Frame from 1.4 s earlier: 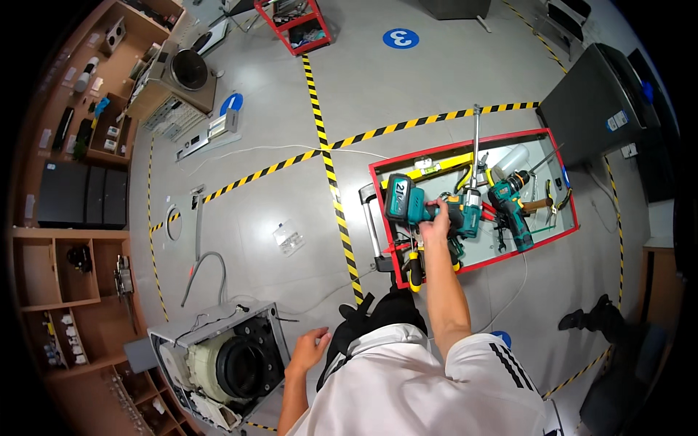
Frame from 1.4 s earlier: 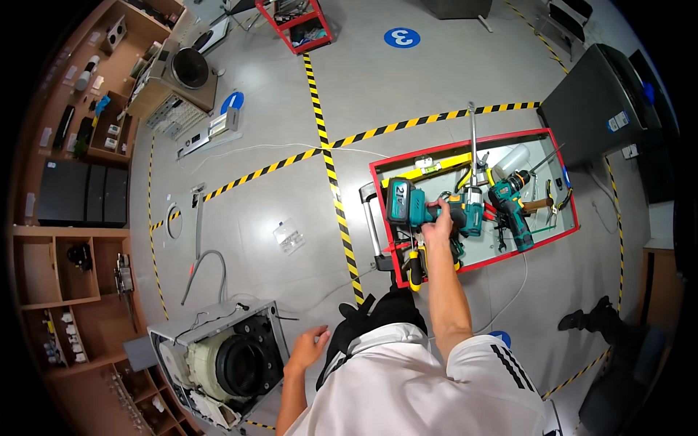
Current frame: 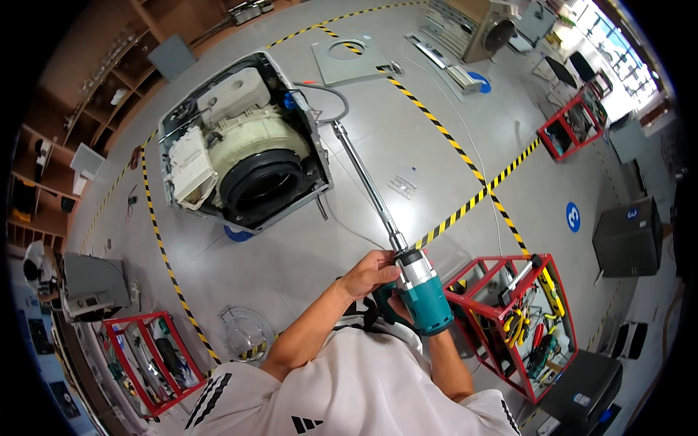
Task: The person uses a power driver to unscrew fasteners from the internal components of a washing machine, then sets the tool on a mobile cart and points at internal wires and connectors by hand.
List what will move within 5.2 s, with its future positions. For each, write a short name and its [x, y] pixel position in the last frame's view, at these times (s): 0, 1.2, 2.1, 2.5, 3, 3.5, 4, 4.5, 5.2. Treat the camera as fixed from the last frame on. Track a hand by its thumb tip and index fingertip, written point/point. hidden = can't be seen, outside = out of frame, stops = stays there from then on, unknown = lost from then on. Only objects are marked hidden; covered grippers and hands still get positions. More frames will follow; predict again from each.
teal cordless impact driver with long socket extension: [417, 275] [391, 259] [364, 257] [328, 264] [339, 257] [342, 237] [341, 232] [335, 233] [342, 234]
left hand: [398, 270]/[421, 255] [365, 255]/[404, 236] [333, 244]/[371, 241] [302, 242]/[331, 251] [315, 204]/[326, 208] [320, 195]/[325, 196] [319, 193]/[324, 194] [317, 193]/[323, 193] [323, 227]/[339, 227]
right hand: [392, 297]/[395, 292] [373, 281]/[375, 276] [353, 288]/[356, 283] [313, 286]/[318, 282] [335, 274]/[334, 273] [340, 252]/[342, 251] [344, 242]/[342, 241] [338, 241]/[338, 240] [338, 242]/[337, 244]

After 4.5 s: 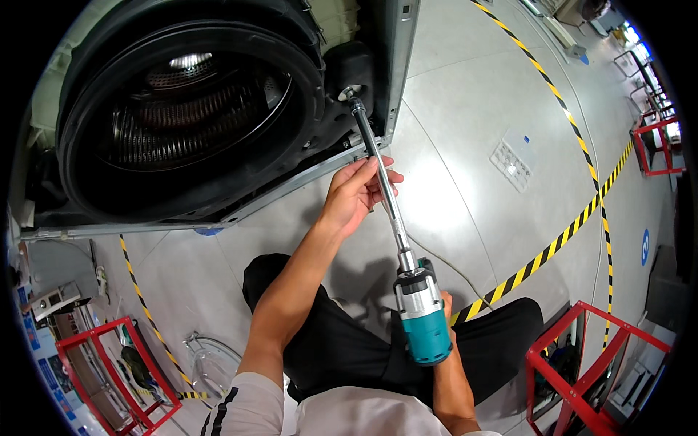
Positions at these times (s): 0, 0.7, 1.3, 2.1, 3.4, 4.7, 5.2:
teal cordless impact driver with long socket extension: [419, 298] [426, 288] [423, 283] [428, 289] [424, 282] stops
left hand: [373, 159]/[389, 163] [382, 267]/[420, 262] [377, 274]/[420, 264] [417, 283]/[442, 270] [406, 275]/[440, 265] stops

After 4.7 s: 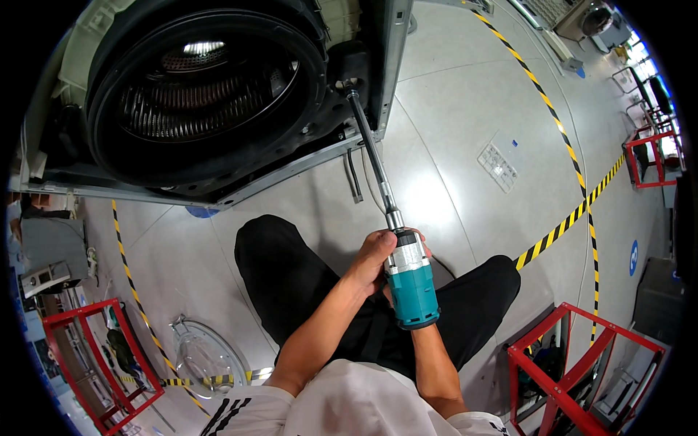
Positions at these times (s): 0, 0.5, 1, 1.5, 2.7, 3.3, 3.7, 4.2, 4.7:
teal cordless impact driver with long socket extension: [406, 256] [410, 256] [410, 256] [415, 267] [290, 321] [254, 325] [242, 327] stops
left hand: [386, 236]/[420, 239] [389, 236]/[423, 241] [390, 238]/[423, 242] [402, 253]/[426, 251] [235, 336]/[287, 305] [197, 325]/[238, 312] [186, 324]/[229, 316] stops
right hand: [386, 277]/[391, 280] [390, 281]/[395, 282] [391, 281]/[395, 277] [395, 284]/[399, 282] [305, 324]/[305, 324] [271, 331]/[274, 326] [267, 325]/[268, 327] [253, 323]/[255, 326] [257, 328]/[261, 328]

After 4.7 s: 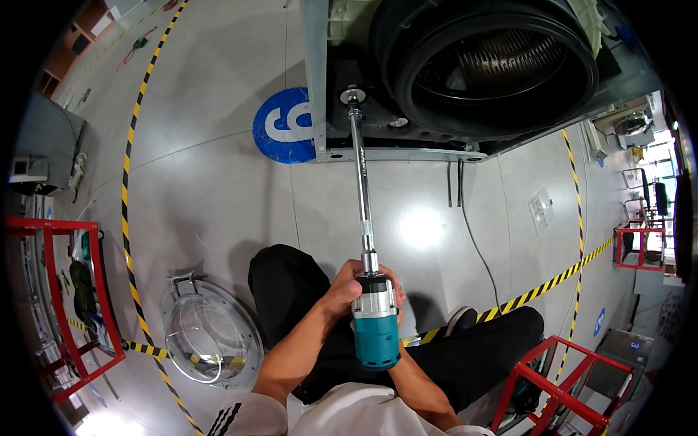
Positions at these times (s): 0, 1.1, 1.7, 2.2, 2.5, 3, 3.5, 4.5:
right hand: [369, 305]/[361, 306] [364, 300]/[363, 299] [367, 301]/[362, 298] [375, 295]/[365, 291] [372, 294]/[365, 287] [368, 297]/[364, 291] [365, 298]/[363, 293] [361, 291]/[363, 288]

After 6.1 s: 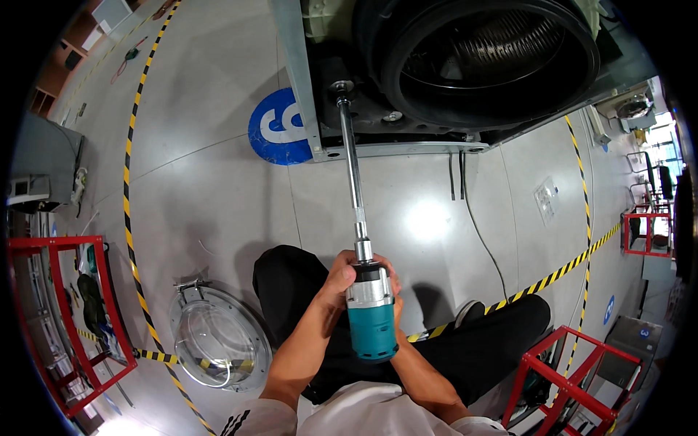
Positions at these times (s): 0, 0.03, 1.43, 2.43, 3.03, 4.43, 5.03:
teal cordless impact driver with long socket extension: [369, 291] [372, 290] [425, 292] [405, 279] [412, 277] [415, 269] [415, 269]
left hand: [344, 274]/[388, 272] [345, 274]/[389, 272] [432, 277]/[437, 276] [417, 252]/[424, 263] [423, 251]/[430, 263] [423, 244]/[432, 255] [424, 242]/[432, 255]
right hand: [358, 295]/[362, 288] [358, 295]/[362, 289] [398, 307]/[404, 305] [391, 286]/[394, 284] [396, 284]/[398, 285] [394, 283]/[399, 278] [398, 280]/[402, 277]

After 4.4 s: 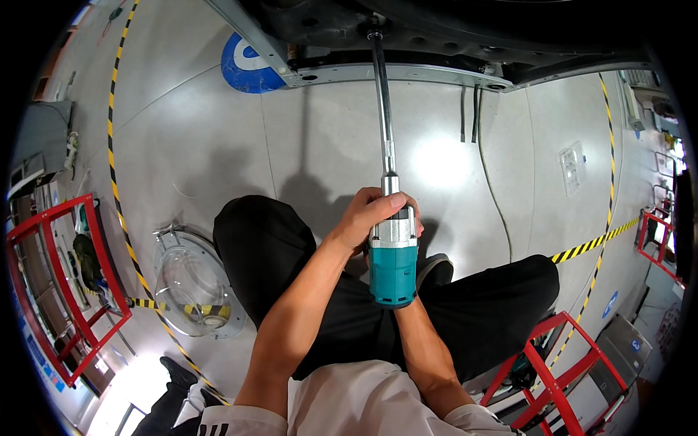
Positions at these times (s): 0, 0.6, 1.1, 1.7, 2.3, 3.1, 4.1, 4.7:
teal cordless impact driver with long socket extension: [393, 229] [393, 228] [393, 226] [392, 227] [395, 226] [393, 225] [443, 258] [489, 232]
left hand: [401, 198]/[415, 215] [401, 196]/[415, 214] [401, 195]/[415, 213] [400, 194]/[415, 212] [402, 194]/[416, 211] [401, 194]/[415, 210] [471, 242]/[472, 248] [516, 210]/[514, 226]
right hand: [367, 240]/[376, 235] [373, 237]/[380, 233] [375, 233]/[381, 229] [367, 238]/[377, 234] [373, 234]/[379, 233] [374, 235]/[378, 231] [420, 262]/[420, 259] [469, 244]/[471, 241]

